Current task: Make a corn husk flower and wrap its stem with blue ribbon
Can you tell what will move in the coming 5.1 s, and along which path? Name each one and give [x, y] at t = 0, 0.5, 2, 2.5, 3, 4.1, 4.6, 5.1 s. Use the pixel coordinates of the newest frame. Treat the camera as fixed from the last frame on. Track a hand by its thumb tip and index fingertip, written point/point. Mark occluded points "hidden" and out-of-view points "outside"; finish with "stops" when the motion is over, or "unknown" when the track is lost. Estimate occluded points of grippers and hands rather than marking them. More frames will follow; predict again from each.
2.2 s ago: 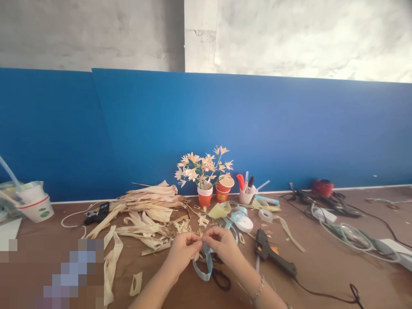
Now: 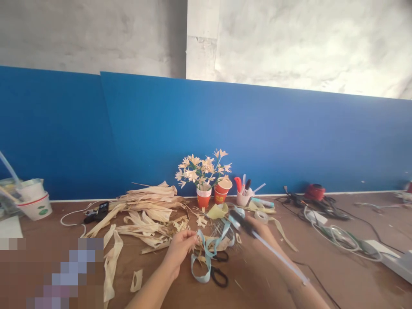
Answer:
black hot glue gun: [245, 225] [218, 242] hidden [251, 228] [262, 244] [263, 249] stops
left hand: [200, 237]/[199, 238] [201, 236]/[200, 239] [201, 241]/[200, 243] [196, 235]/[197, 235] [200, 237]/[200, 238] [200, 242]/[206, 243] [199, 242]/[202, 245] [198, 243]/[201, 246]
right hand: [242, 231]/[240, 229] [216, 247]/[221, 252] unknown

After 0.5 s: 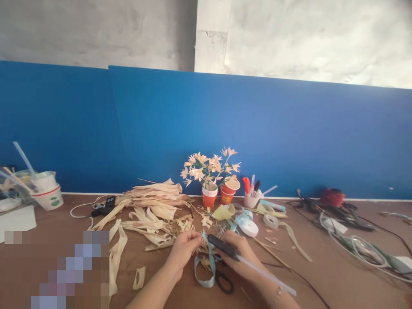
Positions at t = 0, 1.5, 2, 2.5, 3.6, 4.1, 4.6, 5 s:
black hot glue gun: [225, 248] hidden [260, 233] [271, 251] [272, 256] stops
left hand: [205, 237]/[204, 239] [205, 242]/[204, 244] [200, 235]/[200, 236] [204, 238]/[204, 239] [204, 244]/[210, 245] [202, 243]/[206, 246] stops

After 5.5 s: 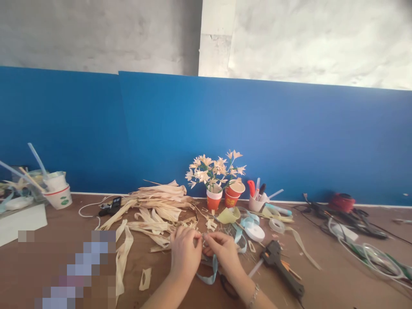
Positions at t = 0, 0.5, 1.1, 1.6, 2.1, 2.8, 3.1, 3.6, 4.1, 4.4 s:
corn husk flower on a thin stem: [204, 243] [207, 242] [211, 240] [208, 242] [205, 241] [199, 238] [196, 234] [201, 251] [198, 238] [196, 234]
light blue ribbon: [213, 272] [213, 272] [213, 270] [212, 273] [212, 270] [213, 263] [214, 256] [218, 253] [219, 250] [229, 257]
black-handled scissors: [227, 285] [227, 285] [227, 285] [227, 285] [227, 285] [222, 263] [226, 264] [230, 256] [233, 261] [241, 261]
left hand: [199, 238]/[201, 241] [200, 239]/[204, 237] [192, 232]/[195, 223] [202, 239]/[209, 237] [199, 236]/[203, 236] [200, 228]/[198, 229] [196, 225]/[194, 226] [204, 240]/[203, 240] [196, 229]/[194, 228] [195, 227]/[192, 226]
right hand: [204, 234]/[202, 240] [208, 232]/[209, 240] [215, 227]/[216, 236] [207, 235]/[208, 243] [211, 227]/[209, 233] [233, 282]/[216, 255] [236, 273]/[221, 249] [235, 263]/[224, 244] [239, 266]/[225, 246] [244, 270]/[235, 248]

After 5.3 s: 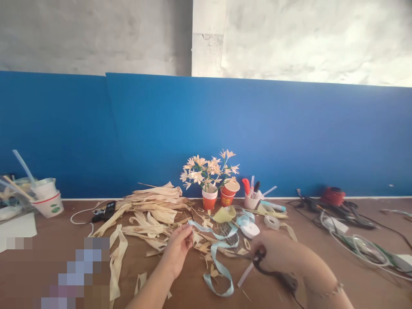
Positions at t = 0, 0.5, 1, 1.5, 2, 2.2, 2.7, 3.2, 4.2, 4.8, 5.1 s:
corn husk flower on a thin stem: [195, 236] [196, 236] [198, 239] [196, 238] [196, 238] [196, 239] [196, 240] [197, 242] [196, 243] [197, 246] [195, 243]
light blue ribbon: [218, 263] [218, 263] [219, 265] [223, 269] [224, 274] [226, 275] [227, 278] [226, 275] [222, 269] [222, 268] [219, 264]
black-handled scissors: [257, 257] [226, 251] [216, 248] [205, 247] [205, 245] [205, 245] [206, 245] [207, 245] [208, 240] [209, 240] [221, 225]
left hand: [193, 228]/[192, 229] [193, 227]/[191, 227] [195, 230]/[194, 230] [192, 230]/[192, 228] [194, 229]/[194, 228] [194, 230]/[194, 229] [193, 231]/[193, 228] [194, 233]/[195, 230] [195, 233]/[195, 233] [196, 236]/[197, 238] [193, 233]/[196, 227]
right hand: [269, 266]/[255, 262] [228, 258]/[222, 256] [213, 252]/[211, 252] [201, 254]/[198, 248] [202, 250]/[197, 238] [203, 251]/[197, 238] [206, 251]/[198, 241] [208, 250]/[198, 240] [206, 248]/[201, 237] [208, 246]/[201, 238] [220, 230]/[219, 222]

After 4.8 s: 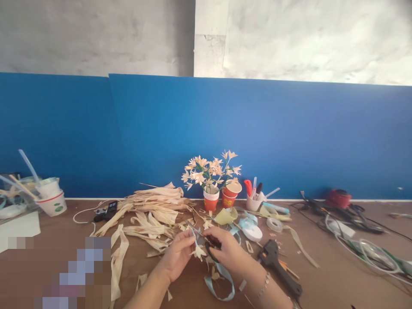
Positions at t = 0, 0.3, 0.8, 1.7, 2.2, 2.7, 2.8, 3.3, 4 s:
corn husk flower on a thin stem: [198, 248] [196, 245] [190, 234] [203, 250] [207, 257] [188, 229] [190, 234] [192, 231] [196, 228]
light blue ribbon: [223, 271] [220, 267] [220, 267] [222, 273] [223, 273] [220, 273] [220, 272] [222, 275] [217, 262]
black-handled scissors: [210, 242] [222, 227] [227, 238] [234, 240] stops
left hand: [197, 238]/[198, 240] [194, 234]/[197, 228] [187, 226]/[185, 227] [205, 237]/[202, 247] [206, 241]/[200, 250] [188, 232]/[186, 226] [191, 237]/[190, 229] [190, 230]/[189, 225] [199, 233]/[200, 237]
right hand: [209, 248]/[202, 240] [222, 232]/[220, 223] [236, 244]/[232, 236] [204, 247]/[205, 252] [202, 252]/[207, 255] [214, 217]/[212, 217] [211, 224]/[209, 225] [198, 236]/[194, 235] [204, 235]/[200, 236]

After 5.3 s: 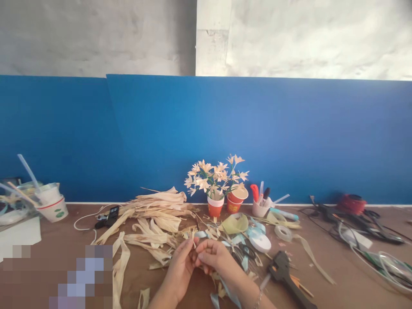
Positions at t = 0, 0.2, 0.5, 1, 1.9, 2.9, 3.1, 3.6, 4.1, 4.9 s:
left hand: [193, 239]/[199, 240] [193, 240]/[196, 241] [194, 241]/[196, 242] [195, 242]/[200, 244] [197, 243]/[203, 246] [197, 243]/[200, 249] [197, 243]/[201, 248] [197, 243]/[201, 248] [197, 244]/[200, 253] [198, 245]/[200, 253]
right hand: [197, 254]/[199, 253] [196, 257]/[198, 256] [198, 253]/[199, 254] [199, 251]/[204, 245] [200, 253]/[201, 245] [199, 254]/[199, 246] [199, 254]/[198, 246] [198, 253]/[200, 245] [198, 251]/[200, 244] [197, 247]/[202, 251]

